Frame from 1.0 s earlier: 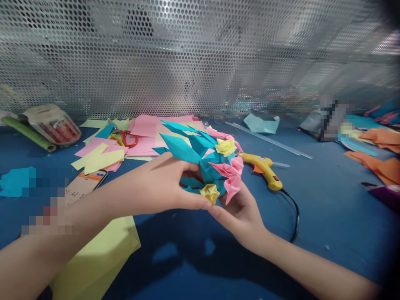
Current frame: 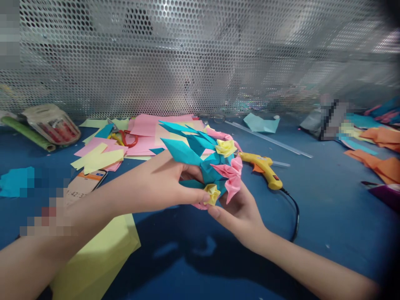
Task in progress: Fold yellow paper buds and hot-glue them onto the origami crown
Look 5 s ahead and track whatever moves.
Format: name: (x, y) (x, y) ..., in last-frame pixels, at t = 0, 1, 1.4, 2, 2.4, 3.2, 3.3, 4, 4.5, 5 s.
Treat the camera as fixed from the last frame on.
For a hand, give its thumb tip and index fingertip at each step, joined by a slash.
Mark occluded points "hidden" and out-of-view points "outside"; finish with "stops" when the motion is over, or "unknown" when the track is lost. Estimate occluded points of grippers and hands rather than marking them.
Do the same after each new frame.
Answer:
teal origami crown with pink and yellow flowers: (211, 163) (211, 163) (211, 163) (211, 165) (212, 165) (218, 169) (218, 170) (217, 174) stops
yellow paper bud: (212, 194) (212, 192) (211, 192) (209, 196) (210, 198) (212, 205) (212, 205) (212, 210) (212, 213) (211, 213)
left hand: (210, 198)/(227, 190) (213, 197)/(213, 196) (215, 196)/(213, 196) (212, 202)/(214, 198) (208, 196)/(217, 201) (212, 187)/(207, 193) (211, 187)/(208, 196) (205, 186)/(194, 204) (213, 199)/(196, 203) (213, 201)/(195, 208)
right hand: (207, 208)/(209, 170) (211, 195)/(208, 181) (210, 196)/(210, 184) (208, 202)/(208, 190) (207, 202)/(209, 191) (204, 211)/(210, 194) (205, 211)/(211, 194) (204, 213)/(207, 195) (203, 218)/(209, 195) (206, 219)/(209, 200)

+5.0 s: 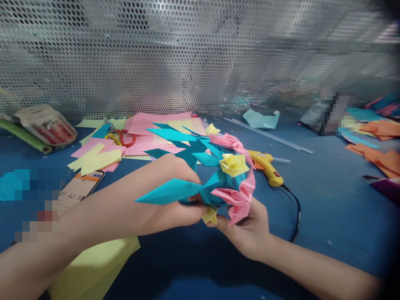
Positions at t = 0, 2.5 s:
right hand: (205, 220)/(207, 201) (204, 220)/(209, 212)

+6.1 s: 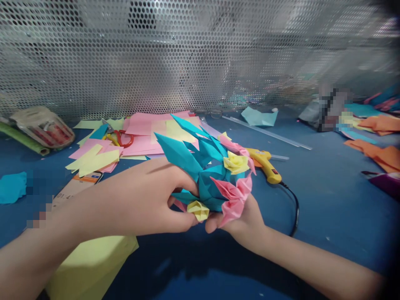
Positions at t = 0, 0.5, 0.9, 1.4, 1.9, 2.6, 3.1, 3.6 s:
teal origami crown with pink and yellow flowers: (214, 172) (212, 171) (210, 161) (202, 155) (204, 167) (180, 175) (180, 177) (180, 179)
yellow hot glue gun: (264, 163) (264, 163) (264, 163) (261, 158) (255, 155) (301, 149) (284, 202) hidden
yellow paper bud: (198, 210) (203, 202) (206, 195) (212, 183) (211, 174) (181, 213) (187, 219) (187, 218)
right hand: (209, 223)/(202, 202) (222, 208)/(219, 213) (223, 188)/(225, 196) (245, 154)/(261, 159) (251, 162)/(255, 160) (258, 157)/(279, 152) (236, 193)/(274, 189) unknown

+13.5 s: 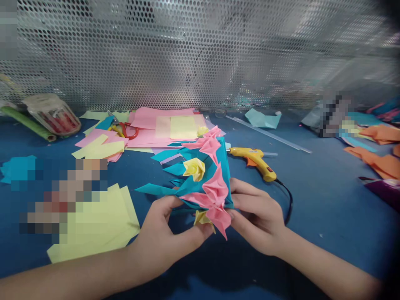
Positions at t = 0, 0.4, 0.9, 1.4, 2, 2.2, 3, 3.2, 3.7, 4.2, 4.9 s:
teal origami crown with pink and yellow flowers: (204, 176) (203, 175) (204, 176) (204, 172) (226, 153) (225, 152) (206, 163) (205, 163) (204, 159) (205, 164) (203, 163)
yellow paper bud: (202, 218) (202, 216) (201, 215) (203, 213) (243, 158) (255, 157) (255, 152) (251, 150) (248, 146) (248, 152) (244, 154)
left hand: (210, 221)/(207, 207) (212, 221)/(210, 208) (214, 221)/(213, 209) (218, 223)/(213, 201) (186, 171)/(189, 166) (183, 165)/(186, 164) (158, 149)/(165, 151) (165, 156)/(177, 161) (169, 159)/(174, 160) (173, 165)/(180, 164) (174, 164)/(173, 162)
right hand: (226, 210)/(214, 223) (224, 209)/(215, 221) (224, 209)/(215, 221) (222, 202)/(218, 220) (257, 147)/(239, 148) (254, 145)/(243, 145) (235, 156)/(240, 155) (232, 157)/(236, 155) (240, 163)/(234, 152) (253, 152)/(233, 149) (245, 148)/(226, 147)

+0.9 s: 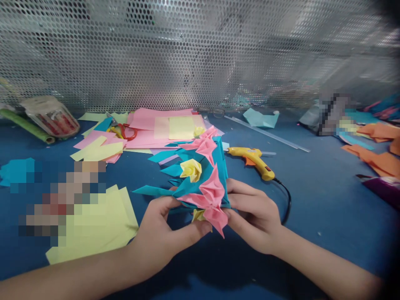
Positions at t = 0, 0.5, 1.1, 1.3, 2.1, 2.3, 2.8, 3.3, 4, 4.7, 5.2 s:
teal origami crown with pink and yellow flowers: (201, 177) (201, 172) (222, 153) (222, 152) (203, 164) (203, 164) (201, 159) (202, 164) (200, 163) (200, 163) (205, 165)
yellow paper bud: (199, 216) (201, 213) (239, 158) (251, 157) (252, 152) (248, 150) (244, 146) (245, 152) (241, 154) (242, 153) (246, 155)
left hand: (211, 221)/(211, 209) (215, 223)/(210, 202) (184, 172)/(186, 167) (180, 166)/(183, 164) (156, 150)/(163, 152) (163, 157)/(175, 162) (167, 160)/(172, 161) (171, 165)/(178, 164) (172, 165)/(171, 163) unknown
right hand: (220, 209)/(211, 221) (219, 202)/(216, 220) (253, 147)/(236, 149) (250, 145)/(240, 145) (232, 156)/(237, 155) (230, 157)/(233, 155) (237, 163)/(231, 153) (250, 152)/(230, 150) (241, 148)/(223, 147) (243, 147)/(226, 147) (237, 150)/(236, 152)

